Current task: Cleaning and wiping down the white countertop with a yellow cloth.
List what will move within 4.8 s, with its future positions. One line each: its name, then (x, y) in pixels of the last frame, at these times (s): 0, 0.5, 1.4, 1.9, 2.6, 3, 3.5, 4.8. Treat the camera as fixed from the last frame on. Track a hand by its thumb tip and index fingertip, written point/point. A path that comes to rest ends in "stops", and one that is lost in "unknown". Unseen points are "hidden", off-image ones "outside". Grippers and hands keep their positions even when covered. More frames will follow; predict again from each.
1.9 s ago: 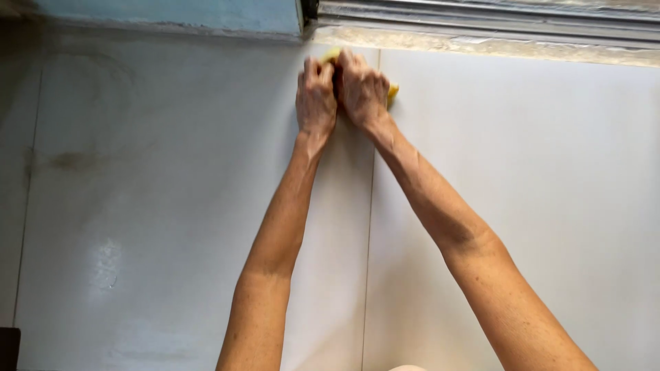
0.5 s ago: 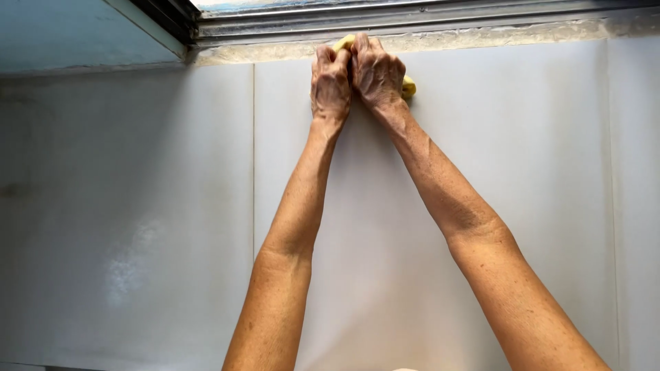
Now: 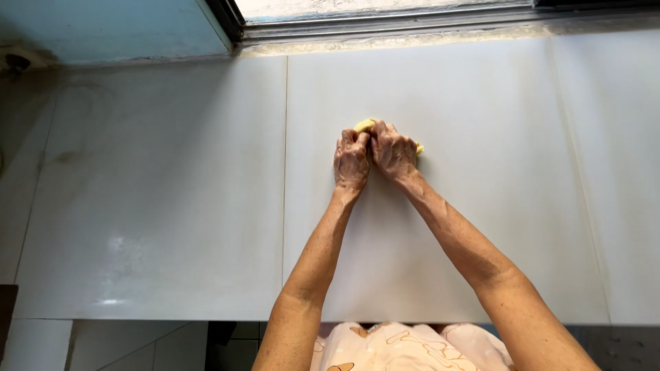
yellow cloth: (370, 138) (409, 211) (382, 39) (386, 45) (427, 186) (440, 191) (433, 94) (466, 208)
left hand: (363, 144)/(367, 135) (403, 215)/(405, 206) (377, 42)/(378, 36) (385, 50)/(384, 42) (421, 193)/(422, 188) (436, 202)/(438, 192) (433, 95)/(430, 92) (458, 225)/(462, 206)
right hand: (373, 134)/(376, 128) (411, 205)/(418, 206) (385, 28)/(389, 29) (387, 33)/(392, 35) (431, 188)/(438, 183) (442, 186)/(449, 189) (438, 84)/(442, 86) (472, 209)/(475, 204)

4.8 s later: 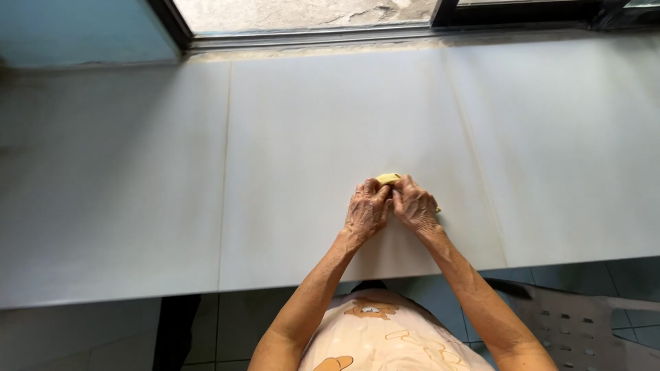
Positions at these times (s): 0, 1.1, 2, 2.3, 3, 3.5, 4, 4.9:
yellow cloth: (391, 189) (351, 225) (348, 231) (341, 205) (361, 276) (367, 220) stops
left hand: (385, 202)/(386, 185) (325, 235)/(315, 213) (301, 200)/(304, 193) (272, 188)/(274, 186) (297, 250)/(302, 245) (310, 216)/(302, 199) (326, 228)/(322, 215) (314, 209)/(312, 208)
right hand: (396, 189)/(399, 186) (353, 243)/(360, 228) (394, 233)/(405, 224) (420, 197)/(426, 191) (439, 262)/(433, 256) (423, 224)/(423, 214) (416, 233)/(421, 229) (416, 223)/(421, 224)

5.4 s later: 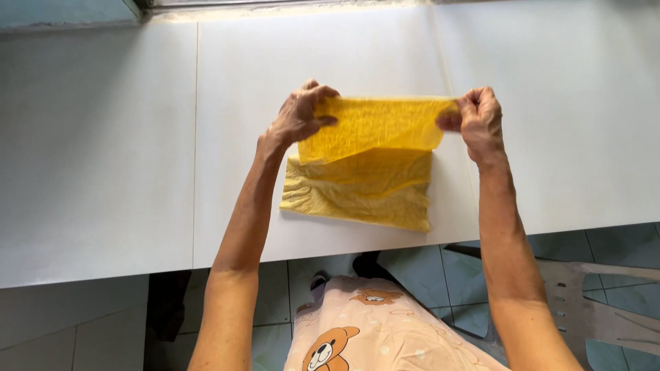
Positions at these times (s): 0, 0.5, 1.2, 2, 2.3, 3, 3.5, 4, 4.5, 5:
yellow cloth: (366, 157) (393, 79) (370, 152) (366, 141) (362, 144) (386, 140) (392, 142) (387, 142) (377, 147) (393, 8)
left hand: (342, 120)/(337, 98) (305, 41)/(310, 33) (312, 130)/(312, 126) (311, 118)/(301, 113) (299, 122)/(288, 112) (374, 149)/(376, 133) (376, 174)/(378, 169) (369, 119)/(353, 97) (359, 135)/(353, 120) (372, 8)/(375, 3)
right hand: (460, 97)/(462, 101) (547, 54)/(556, 55) (444, 133)/(444, 133) (343, 162)/(343, 154) (306, 181)/(309, 176) (438, 177)/(445, 162) (421, 175)/(422, 170) (414, 125)/(415, 107) (404, 134)/(397, 121) (421, 12)/(414, 7)

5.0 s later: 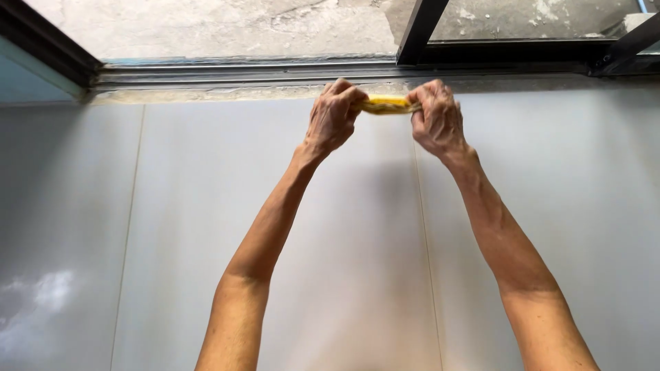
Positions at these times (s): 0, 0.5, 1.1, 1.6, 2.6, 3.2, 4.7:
yellow cloth: (388, 105) (365, 118) (372, 99) (373, 111) (393, 307) (401, 359) (341, 354)
left hand: (362, 107)/(365, 102) (347, 130)/(355, 114) (354, 107)/(362, 88) (359, 124)/(373, 105) (380, 322)/(394, 305) outside/(407, 365) (334, 363)/(342, 346)
right hand: (421, 110)/(414, 103) (391, 129)/(376, 123) (394, 109)/(385, 90) (389, 112)/(385, 105) (415, 315)/(408, 302) (409, 363)/(421, 359) outside/(347, 369)

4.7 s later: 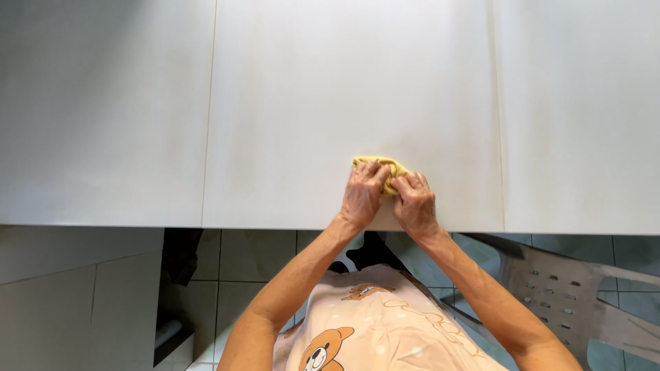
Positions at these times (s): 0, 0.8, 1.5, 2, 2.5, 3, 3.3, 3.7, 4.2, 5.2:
yellow cloth: (388, 173) (363, 71) (348, 200) (344, 134) (324, 29) outside (322, 29) (325, 120) (317, 184) (290, 6)
left hand: (379, 190)/(388, 167) (350, 84)/(358, 66) (336, 215)/(346, 203) (335, 144)/(341, 134) (322, 41)/(320, 33) outside (317, 42)/(315, 34) (314, 132)/(321, 121) (308, 197)/(314, 185) (291, 13)/(286, 9)
right hand: (401, 190)/(394, 183) (386, 78)/(370, 66) (363, 216)/(355, 206) (359, 144)/(351, 135) (334, 32)/(329, 30) outside (339, 35)/(327, 26) (345, 132)/(332, 118) (333, 195)/(323, 185) (303, 10)/(297, 7)

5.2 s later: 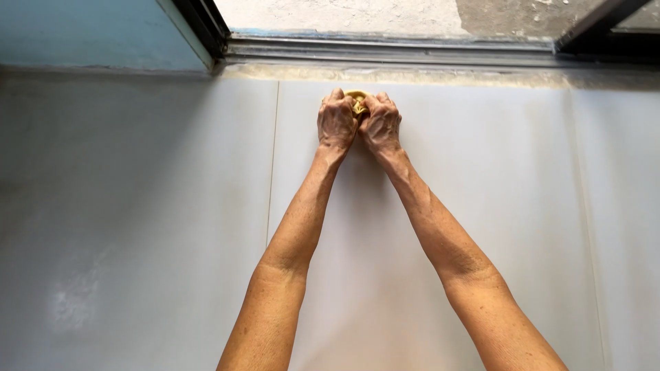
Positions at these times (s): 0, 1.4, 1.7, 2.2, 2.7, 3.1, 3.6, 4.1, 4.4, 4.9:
yellow cloth: (358, 104) (348, 308) (350, 294) (335, 188) (318, 80) (315, 121) (312, 242) (316, 265) (322, 216) (322, 124)
left hand: (358, 110)/(353, 106) (345, 322)/(345, 300) (336, 308)/(346, 288) (329, 195)/(330, 186) (317, 86)/(314, 76) (301, 119)/(309, 116) (297, 255)/(308, 246) (305, 274)/(312, 265) (321, 225)/(319, 217) (326, 133)/(318, 124)
right hand: (371, 108)/(365, 105) (368, 326)/(351, 302) (368, 295)/(355, 287) (344, 194)/(336, 188) (315, 73)/(323, 74) (321, 126)/(315, 118) (330, 258)/(317, 248) (329, 269)/(319, 264) (332, 220)/(326, 214) (331, 128)/(327, 122)

